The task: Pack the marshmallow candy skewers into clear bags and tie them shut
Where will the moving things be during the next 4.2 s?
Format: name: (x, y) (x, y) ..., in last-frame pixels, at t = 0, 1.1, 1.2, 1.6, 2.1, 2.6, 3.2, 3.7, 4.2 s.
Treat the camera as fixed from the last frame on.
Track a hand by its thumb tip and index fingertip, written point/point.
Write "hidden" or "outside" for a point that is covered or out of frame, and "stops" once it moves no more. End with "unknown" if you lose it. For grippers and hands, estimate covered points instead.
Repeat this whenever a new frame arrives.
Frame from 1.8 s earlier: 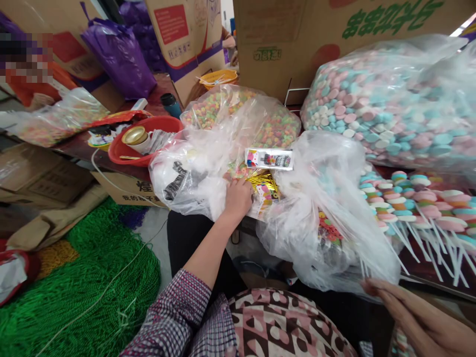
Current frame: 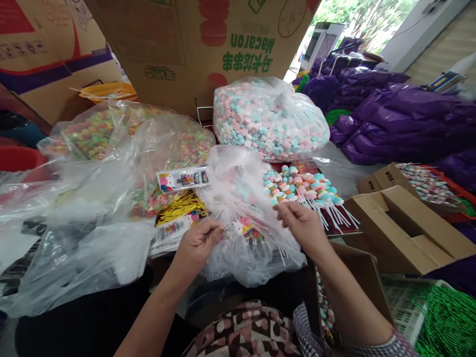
clear printed candy bag: (232, 229) (206, 220) (203, 221) (207, 226) (216, 229) (213, 232) (214, 234) (216, 239) (207, 238)
pink and blue marshmallow skewer: hidden (291, 191) (273, 204) (256, 220) (259, 225) (260, 233) (259, 231) (253, 242) (240, 248)
left hand: (225, 229)/(224, 237) (197, 220)/(202, 222) (196, 221)/(202, 222) (197, 225)/(207, 228) (204, 230)/(211, 227) (201, 227)/(207, 224) (203, 227)/(209, 225) (206, 231)/(212, 231) (206, 230)/(211, 229)
right hand: (278, 204)/(274, 212) (303, 204)/(301, 206) (296, 218)/(294, 219) (282, 231)/(279, 229) (282, 232)/(282, 232) (280, 236)/(282, 238) (280, 233)/(279, 233) (273, 243)/(277, 249) (262, 252)/(263, 253)

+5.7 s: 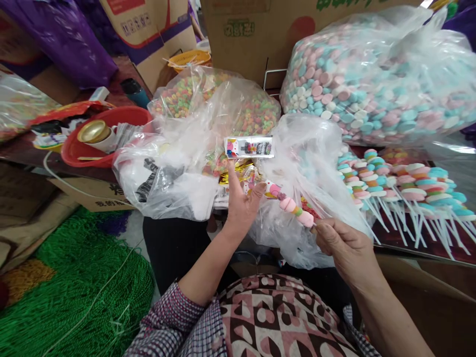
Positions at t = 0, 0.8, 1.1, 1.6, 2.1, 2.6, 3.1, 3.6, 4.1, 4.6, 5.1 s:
clear printed candy bag: (251, 179) (238, 160) (244, 166) (229, 176) (228, 176) (234, 179) (236, 177) (241, 175) (240, 182) (265, 175) (263, 178)
pink and blue marshmallow skewer: (289, 204) (269, 202) (271, 198) (268, 200) (264, 199) (264, 199) (261, 202) (261, 194) (248, 193) (266, 177) (264, 179)
left hand: (264, 180)/(238, 157) (254, 177)/(251, 173) (260, 183)/(266, 184) (245, 168)/(259, 173) (259, 180)/(268, 194) (235, 167)/(244, 163) (246, 175)/(251, 181) (255, 175)/(259, 179) (248, 176)/(257, 173) (279, 196)/(272, 208) (281, 206)/(275, 220)
right hand: (318, 225)/(312, 232) (291, 224)/(286, 236) (292, 220)/(286, 230) (289, 221)/(285, 227) (276, 217)/(274, 227) (277, 219)/(273, 226) (277, 217)/(275, 228) (275, 216)/(272, 215) (269, 218)/(264, 220) (276, 208)/(272, 213) (284, 206)/(280, 191)

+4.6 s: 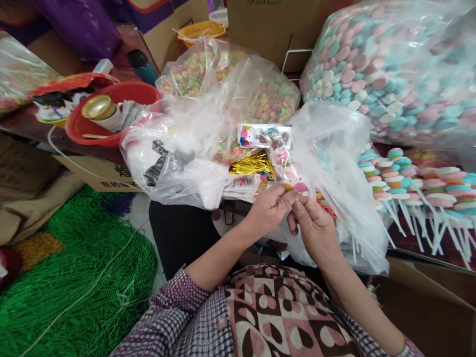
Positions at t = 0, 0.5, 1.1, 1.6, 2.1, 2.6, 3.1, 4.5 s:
clear printed candy bag: (284, 167) (280, 169) (270, 173) (269, 165) (322, 183) (288, 167) (217, 155) hidden
pink and blue marshmallow skewer: (285, 169) (281, 170) (272, 175) (269, 167) (322, 183) (288, 167) (218, 157) hidden
left hand: (298, 190)/(288, 202) (300, 200)/(291, 214) (288, 175)/(298, 182) (288, 179)/(287, 197) (309, 209)/(302, 216) (272, 191)/(272, 198) (222, 161)/(228, 175) unknown
right hand: (293, 202)/(286, 206) (300, 200)/(296, 185) (291, 204)/(283, 194) (294, 202)/(285, 205) (299, 194)/(304, 182) (267, 177)/(276, 171) (262, 167)/(259, 172) (259, 180)/(258, 185)

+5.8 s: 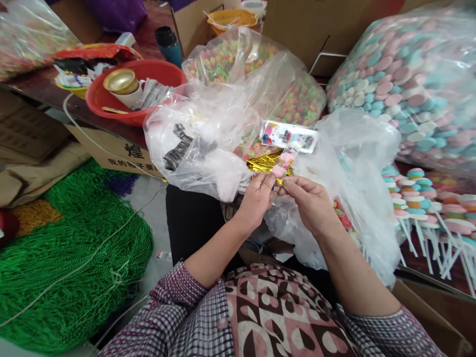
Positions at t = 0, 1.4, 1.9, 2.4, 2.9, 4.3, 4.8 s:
clear printed candy bag: (286, 161) (289, 157) (332, 169) (304, 177) (277, 165) (299, 171) (297, 179)
pink and blue marshmallow skewer: (285, 162) (288, 159) (333, 169) (304, 177) (278, 168) (298, 174) (297, 182)
gold twist tie: (280, 181) (281, 178) (285, 175) (285, 182) (284, 192) (299, 195) (306, 200)
right hand: (284, 180)/(282, 189) (285, 177)/(283, 181) (298, 176)/(305, 183) (306, 177)/(300, 183) (295, 187)/(291, 190) (303, 193)/(299, 194) (304, 203)/(300, 196)

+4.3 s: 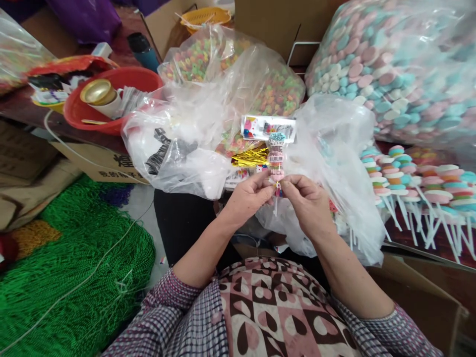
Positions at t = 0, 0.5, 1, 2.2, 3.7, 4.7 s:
clear printed candy bag: (276, 162) (275, 169) (293, 182) hidden hidden hidden
pink and blue marshmallow skewer: (276, 165) (275, 172) (293, 182) hidden hidden hidden
gold twist tie: (278, 184) (284, 189) (298, 206) hidden hidden hidden
clear printed candy bag: hidden hidden hidden (257, 172) (268, 177) (290, 188)
left hand: (280, 188)/(282, 172) (276, 192)/(281, 169) (287, 204)/(296, 184) (249, 168)/(253, 167) (282, 178)/(281, 179) (284, 174)/(268, 191)
right hand: (282, 182)/(279, 184) (281, 191)/(279, 186) (291, 183)/(287, 183) (373, 254)/(363, 241) (276, 179)/(270, 167) (305, 180)/(304, 194)

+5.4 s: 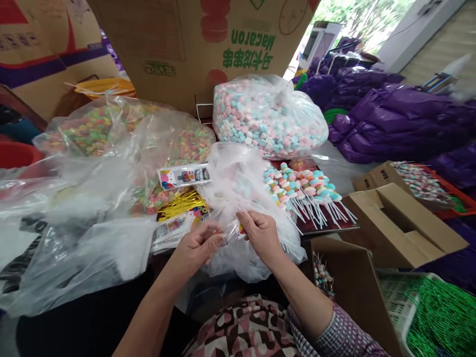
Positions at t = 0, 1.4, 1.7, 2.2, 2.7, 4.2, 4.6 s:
clear printed candy bag: (231, 230) (216, 220) (219, 222) (224, 233) (221, 230) (183, 200) (180, 211)
multicolored marshmallow skewer: hidden hidden (262, 216) (259, 229) (257, 229) (215, 219) (202, 219)
left hand: (221, 232)/(222, 236) (204, 227)/(209, 225) (204, 232)/(210, 229) (210, 233)/(217, 231) (202, 228)/(209, 225) (213, 218)/(222, 213) (185, 218)/(199, 200)

